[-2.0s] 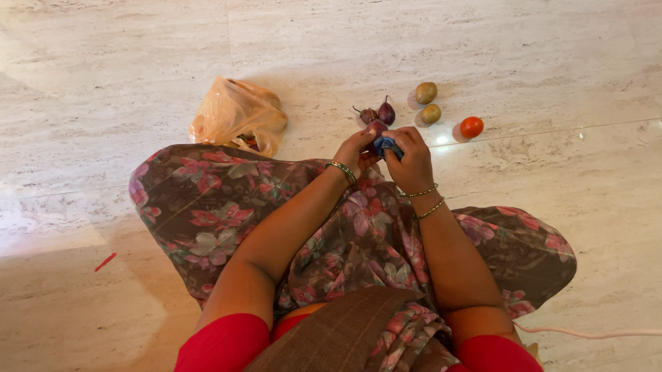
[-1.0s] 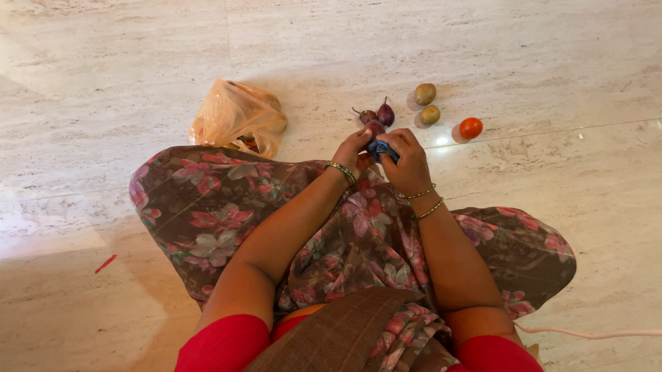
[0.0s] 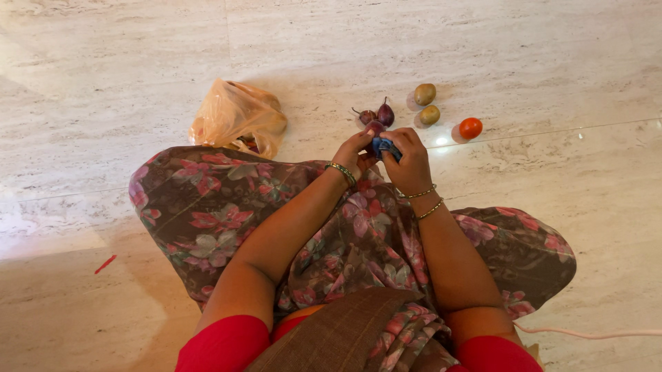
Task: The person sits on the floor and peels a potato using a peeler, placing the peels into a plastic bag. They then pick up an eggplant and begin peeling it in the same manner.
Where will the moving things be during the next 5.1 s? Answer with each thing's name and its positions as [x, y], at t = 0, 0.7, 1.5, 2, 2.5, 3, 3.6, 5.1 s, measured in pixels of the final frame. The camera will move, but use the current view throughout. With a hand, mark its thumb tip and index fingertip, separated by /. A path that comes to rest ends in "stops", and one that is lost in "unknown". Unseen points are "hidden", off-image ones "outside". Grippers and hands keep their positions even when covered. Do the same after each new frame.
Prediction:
small purple eggplant: [374, 132] [386, 148] [379, 137] [379, 138] [380, 138] [379, 137] [380, 138] [382, 146]
blue cloth: [386, 148] [403, 138] [394, 144] [391, 145] [393, 144] [392, 142] [395, 141] [400, 139]
left hand: [370, 131]/[376, 133] [383, 141]/[389, 139] [377, 135]/[383, 133] [375, 137]/[381, 132] [377, 133]/[381, 132] [376, 136]/[382, 132] [377, 134]/[384, 134] [378, 138]/[385, 137]
right hand: [386, 151]/[383, 135] [400, 139]/[403, 126] [394, 145]/[393, 131] [392, 147]/[390, 132] [393, 146]/[392, 131] [393, 145]/[391, 130] [396, 143]/[395, 129] [399, 140]/[399, 126]

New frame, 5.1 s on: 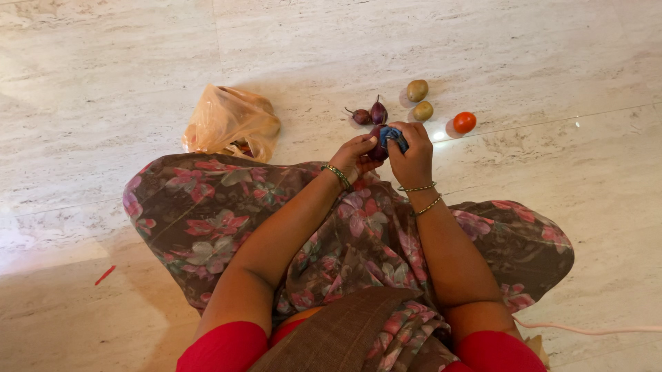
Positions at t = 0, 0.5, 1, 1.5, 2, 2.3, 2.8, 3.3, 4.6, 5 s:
small purple eggplant: [376, 145] [366, 131] [377, 146] [366, 131] [373, 142] [371, 137] [367, 132] [379, 148] [370, 136] [375, 143]
blue cloth: [393, 137] [376, 149] [392, 138] [377, 149] [387, 140] [385, 140] [378, 147] [393, 137] [383, 143] [388, 141]
right hand: [392, 138]/[392, 124] [378, 152]/[374, 137] [390, 139]/[391, 125] [377, 151]/[373, 136] [387, 142]/[386, 128] [385, 143]/[383, 128] [379, 150]/[376, 134] [391, 138]/[391, 126] [383, 146]/[380, 131] [387, 143]/[386, 129]

